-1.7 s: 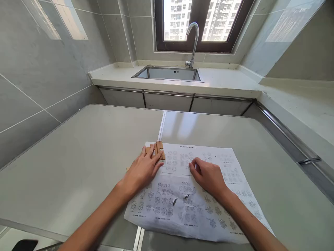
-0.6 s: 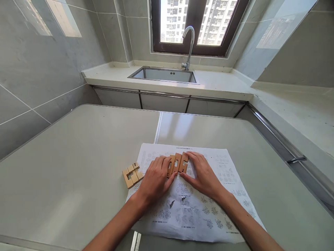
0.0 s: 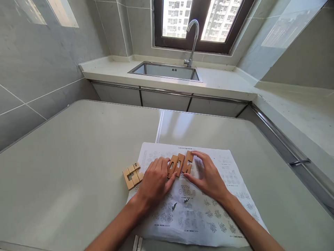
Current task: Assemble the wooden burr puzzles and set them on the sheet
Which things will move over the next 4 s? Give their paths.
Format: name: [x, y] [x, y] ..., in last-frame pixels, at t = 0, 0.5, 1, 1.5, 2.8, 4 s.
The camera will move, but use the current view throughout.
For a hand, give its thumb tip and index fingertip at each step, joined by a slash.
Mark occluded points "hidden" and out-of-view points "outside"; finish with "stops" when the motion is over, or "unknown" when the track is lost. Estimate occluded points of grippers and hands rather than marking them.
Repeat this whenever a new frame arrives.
dark flat-slat wooden burr puzzle: [181, 164] [181, 166] [178, 170] [178, 170] [179, 173] [180, 174]
left hand: [174, 171]/[172, 164] [170, 168]/[172, 167] [169, 162]/[173, 161] [173, 161]/[176, 161] stops
right hand: [186, 173]/[191, 153] [185, 177]/[190, 156] [180, 190]/[182, 166] [181, 194]/[181, 171] [184, 196]/[180, 180] [185, 197]/[184, 179]

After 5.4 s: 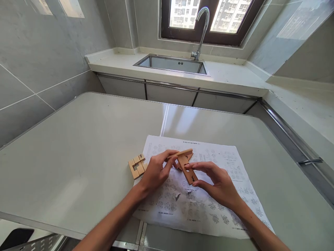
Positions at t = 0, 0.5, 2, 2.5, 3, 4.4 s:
dark flat-slat wooden burr puzzle: [186, 165] [187, 164] [190, 164] [192, 169] [189, 171] [180, 160]
left hand: [177, 157]/[182, 155] [177, 158]/[183, 153] [182, 164]/[189, 157] [186, 169]/[194, 164] [183, 157]/[186, 156] [174, 148]/[173, 158]
right hand: [193, 183]/[192, 167] [195, 179]/[194, 164] [201, 163]/[202, 157] [196, 169]/[195, 166] [194, 170]/[194, 169] [183, 166]/[188, 151]

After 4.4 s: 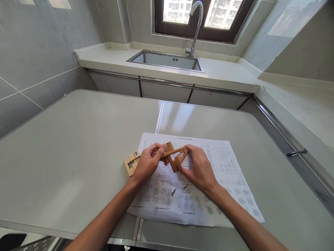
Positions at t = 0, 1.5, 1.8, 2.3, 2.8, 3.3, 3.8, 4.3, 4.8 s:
dark flat-slat wooden burr puzzle: [174, 156] [179, 166] [179, 164] [183, 159] [213, 141] [223, 141] stops
left hand: [169, 144]/[167, 155] [177, 155]/[176, 159] [175, 153]/[176, 156] [172, 151]/[174, 151] [176, 161]/[177, 157] [176, 163]/[178, 159] [176, 164]/[179, 160] [148, 168]/[142, 153] [142, 169]/[133, 151]
right hand: [178, 162]/[183, 148] [179, 176]/[178, 154] [178, 176]/[178, 156] [183, 169]/[184, 152] [208, 144]/[217, 140] [215, 142]/[227, 139] [219, 140]/[232, 135] [202, 157]/[202, 155] [192, 164]/[189, 165]

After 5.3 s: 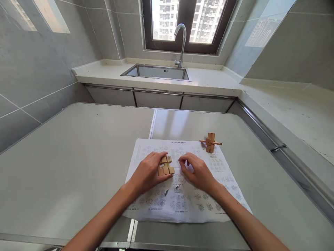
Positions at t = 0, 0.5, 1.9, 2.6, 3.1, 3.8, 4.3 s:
left hand: [170, 175]/[169, 155] [171, 180]/[168, 157] [174, 178]/[170, 156] [176, 184]/[174, 160] stops

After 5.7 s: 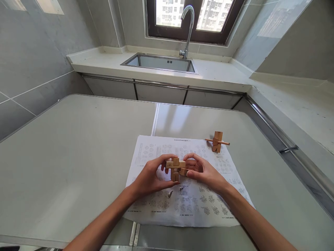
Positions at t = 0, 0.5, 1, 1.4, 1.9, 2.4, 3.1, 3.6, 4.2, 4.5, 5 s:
light chunky wooden burr puzzle: [176, 169] [177, 171] [176, 171] [189, 148] [202, 143] stops
left hand: [178, 183]/[177, 159] [181, 189]/[179, 161] [179, 185]/[179, 160] [173, 167]/[170, 152] [172, 165]/[171, 158] [164, 153]/[164, 152] [148, 144]/[138, 150] stops
right hand: [185, 173]/[184, 162] [186, 168]/[179, 164] [183, 168]/[183, 180] [194, 151]/[191, 157] [204, 144]/[205, 146] [191, 151]/[191, 159] [182, 158]/[184, 165] stops

